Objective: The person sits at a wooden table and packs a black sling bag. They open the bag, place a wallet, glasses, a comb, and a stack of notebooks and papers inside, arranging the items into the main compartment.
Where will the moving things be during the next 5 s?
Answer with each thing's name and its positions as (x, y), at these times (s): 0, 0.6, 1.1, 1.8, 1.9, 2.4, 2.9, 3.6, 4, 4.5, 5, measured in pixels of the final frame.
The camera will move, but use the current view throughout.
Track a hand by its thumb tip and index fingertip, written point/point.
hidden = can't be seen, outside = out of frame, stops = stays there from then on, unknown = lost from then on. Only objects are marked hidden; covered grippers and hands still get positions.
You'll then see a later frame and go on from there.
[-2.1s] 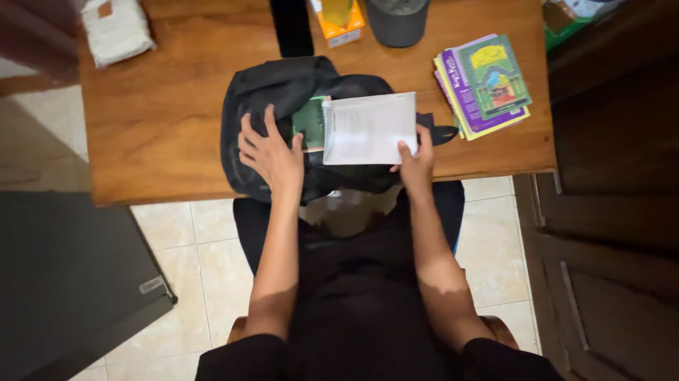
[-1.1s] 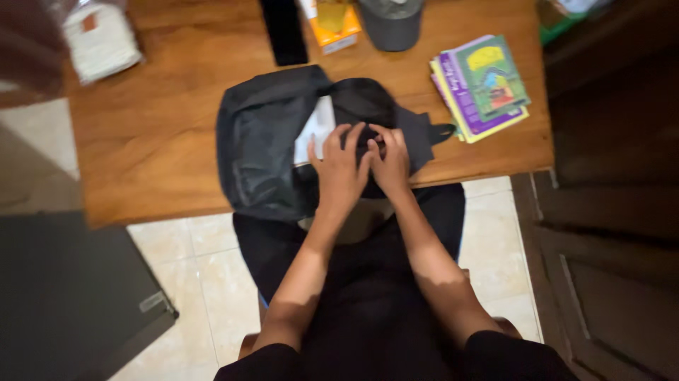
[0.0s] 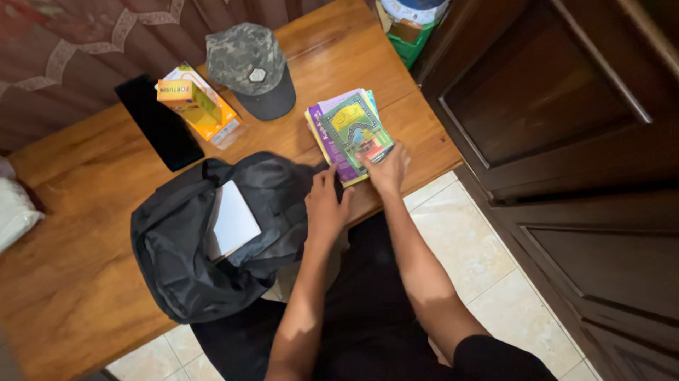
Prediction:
black bag: (217, 233) (217, 233) (229, 193) (213, 186) (232, 190) (232, 190) (232, 190) (200, 201) (229, 200) stops
green illustrated book: (356, 129) (300, 178) (273, 180) (194, 192) (216, 179) (216, 179) (216, 179) hidden hidden hidden hidden
purple book: (331, 148) (331, 148) (331, 148) (331, 148) (331, 148) (383, 111) (331, 112) (220, 187) (244, 189) stops
yellow book: (350, 182) (350, 182) (350, 182) (350, 182) (350, 182) (350, 182) (350, 182) (350, 182) (350, 182) (370, 117) (372, 132)
left hand: (353, 190)/(336, 162) (273, 178)/(254, 168) (221, 203)/(186, 185) (190, 217)/(151, 192) (240, 206)/(211, 179) (348, 196)/(340, 165) (258, 198)/(228, 176) (141, 239)/(111, 217) (231, 221)/(197, 196) (353, 198)/(348, 172) (339, 188)/(307, 159)
right hand: (357, 155)/(393, 138) (342, 167)/(348, 147) (310, 170)/(316, 153) (233, 178)/(235, 156) (269, 176)/(267, 161) (396, 141)/(427, 136) (387, 130)/(405, 112) (242, 163)/(246, 136) (246, 178)/(241, 156) (397, 146)/(424, 134) (420, 149)/(432, 142)

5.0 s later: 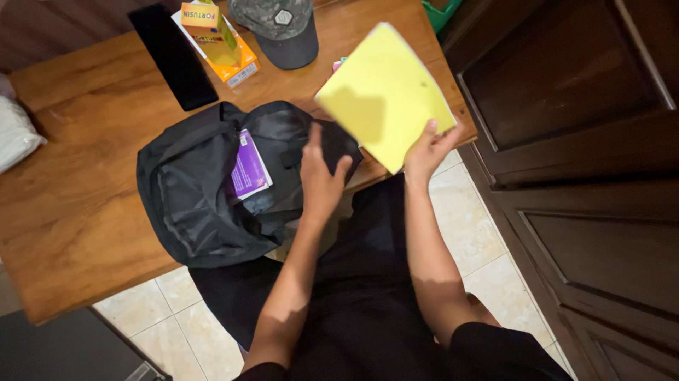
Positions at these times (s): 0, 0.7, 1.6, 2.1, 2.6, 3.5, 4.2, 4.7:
black bag: (233, 182) (233, 182) (209, 174) (223, 178) (223, 178) (223, 178) (211, 185) (216, 187)
yellow book: (386, 97) (314, 128) (214, 166) (230, 158) stops
small white book with magenta edge: hidden (385, 90) (385, 90) (385, 90) (378, 101) (275, 164) (229, 167) (218, 174)
left hand: (348, 159)/(317, 128) (239, 168)/(216, 155) (132, 190)/(121, 187) (273, 169)/(257, 149) (371, 168)/(370, 143) (209, 177)/(197, 164) (135, 196)/(126, 190) (200, 193)/(184, 181)
right hand: (430, 121)/(441, 115) (355, 138)/(363, 120) (229, 153)/(232, 124) (302, 141)/(300, 123) (393, 129)/(414, 118) (310, 163)/(315, 141) (253, 162)/(261, 143) (266, 157)/(268, 135)

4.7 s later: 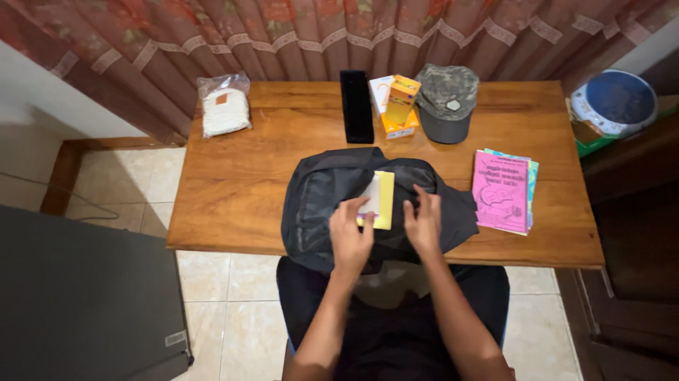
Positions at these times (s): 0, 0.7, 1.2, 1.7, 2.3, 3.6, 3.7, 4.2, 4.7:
black bag: (369, 208) (369, 208) (369, 208) (369, 208) (361, 215) (359, 189) stops
bright pink printed booklet: (501, 192) (483, 179) (516, 177) (426, 193) (406, 201) (348, 186) stops
teal patterned book: (533, 182) (533, 182) (533, 182) (533, 182) (533, 182) (533, 182) (485, 167) (479, 160) (440, 168)
left hand: (371, 212)/(365, 198) (458, 221)/(468, 195) (450, 223)/(457, 196) (405, 192)/(373, 172) (349, 208)/(333, 186) (419, 210)/(423, 190) (441, 216)/(448, 197) (464, 222)/(472, 203) (418, 171)/(404, 161)
right hand: (408, 202)/(417, 185) (482, 204)/(510, 203) (513, 209)/(517, 207) (450, 212)/(457, 197) (431, 211)/(443, 192) (454, 197)/(460, 186) (471, 198)/(488, 187) (489, 194)/(508, 187) (481, 186)/(496, 175)

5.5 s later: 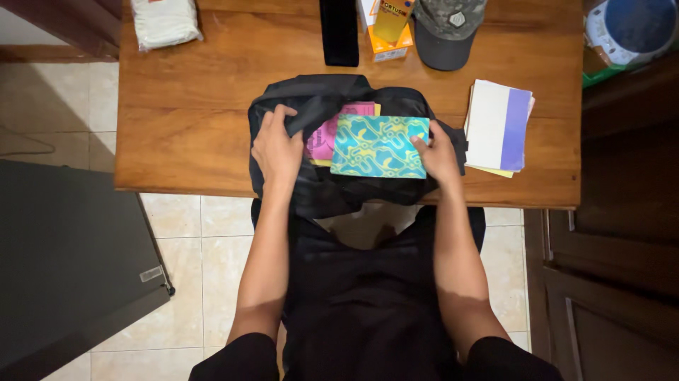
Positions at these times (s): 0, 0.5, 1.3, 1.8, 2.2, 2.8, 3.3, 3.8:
black bag: (345, 143) (347, 143) (379, 160) (379, 160) (379, 160) (351, 155) (335, 146) (357, 158)
teal patterned book: (380, 146) (355, 138) (330, 160) (330, 160) (330, 160) (330, 160) (330, 160) hidden
cream book with violet stripe: (498, 127) (498, 127) (512, 124) (521, 130) (435, 137) (376, 160) (333, 141) (351, 155)
left hand: (298, 132)/(291, 114) (337, 153)/(326, 124) (484, 183)/(492, 160) (463, 166)/(454, 137) (389, 146)/(359, 117) (317, 147)/(317, 128) (315, 149)/(300, 113) (430, 186)/(434, 152)
right hand: (410, 137)/(414, 127) (361, 129)/(377, 113) (504, 154)/(541, 153) (518, 162)/(539, 158) (433, 168)/(455, 153) (404, 163)/(419, 135) (338, 141)/(367, 108) (437, 159)/(442, 146)

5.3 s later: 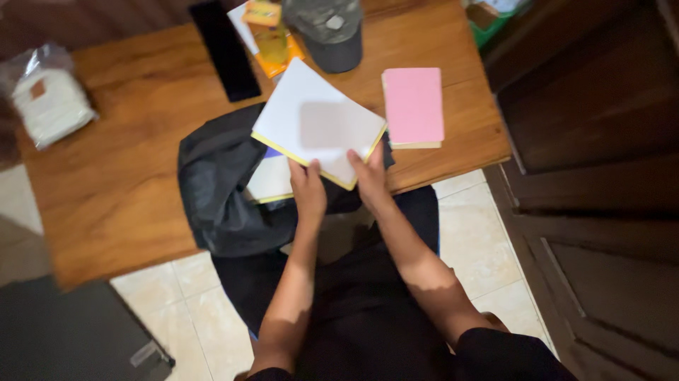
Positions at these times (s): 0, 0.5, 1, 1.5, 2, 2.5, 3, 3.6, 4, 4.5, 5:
black bag: (265, 180) (267, 170) (251, 170) (266, 176) (266, 176) (266, 176) (266, 176) (266, 176) (266, 175) (245, 171) (242, 176)
white book with yellow edge: (318, 123) (326, 146) (264, 157) (273, 168) stops
bundle of books with pale pink cover: (413, 106) (413, 106) (413, 106) (413, 106) (405, 96) (430, 92) (320, 120) (284, 166) (263, 181) (205, 177) (169, 193)
left hand: (317, 157)/(308, 145) (241, 172)/(224, 155) (208, 179)/(193, 166) (376, 167)/(370, 139) (391, 122)/(375, 105) (401, 122)/(382, 105) (329, 150)/(314, 138) (221, 194)/(195, 173) (215, 189)/(205, 170) (223, 196)/(207, 176) (211, 177)/(180, 158)
right hand: (351, 153)/(365, 131) (350, 155)/(358, 139) (273, 157)/(284, 126) (387, 133)/(393, 115) (410, 129)/(436, 121) (428, 131)/(437, 116) (374, 153)/(384, 141) (341, 170)/(349, 144) (329, 165)/(330, 139) (273, 154)/(285, 118) (290, 161)/(287, 144)

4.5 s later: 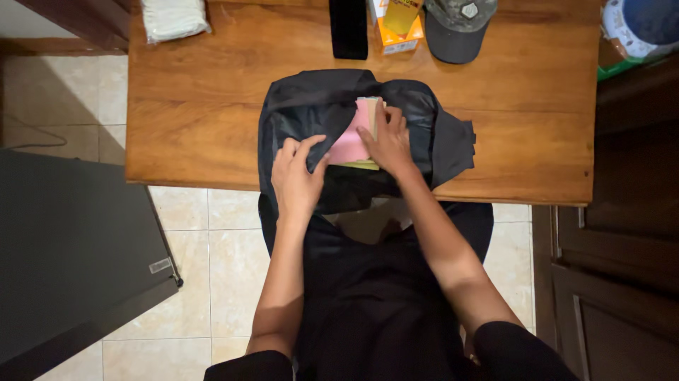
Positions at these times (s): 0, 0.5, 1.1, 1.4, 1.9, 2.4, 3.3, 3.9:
black bag: (355, 140) (351, 144) (344, 156) (344, 156) (344, 156) (353, 175) (417, 184) (412, 192)
white book with yellow edge: (361, 165) (361, 165) (361, 165) (361, 165) (361, 165) (361, 165) (361, 165) (472, 260)
bundle of books with pale pink cover: (355, 133) (357, 137) (357, 137) (357, 137) (357, 137) (357, 137) (458, 180) (434, 213)
small yellow-orange box: (401, 15) (401, 15) (401, 15) (401, 15) (403, 22) (416, 125) (495, 137) (476, 125)
left hand: (328, 158)/(322, 135) (316, 137)/(293, 112) (321, 145)/(302, 115) (379, 153)/(371, 122) (373, 138)/(369, 109) (351, 125)/(334, 99) (412, 146)/(413, 136) (399, 169)/(418, 162)
right hand: (361, 131)/(384, 99) (379, 141)/(380, 125) (407, 135)/(409, 118) (402, 103)/(418, 77) (392, 30)/outside (434, 140)/(441, 136) (517, 158)/(533, 144) (500, 142)/(517, 120)

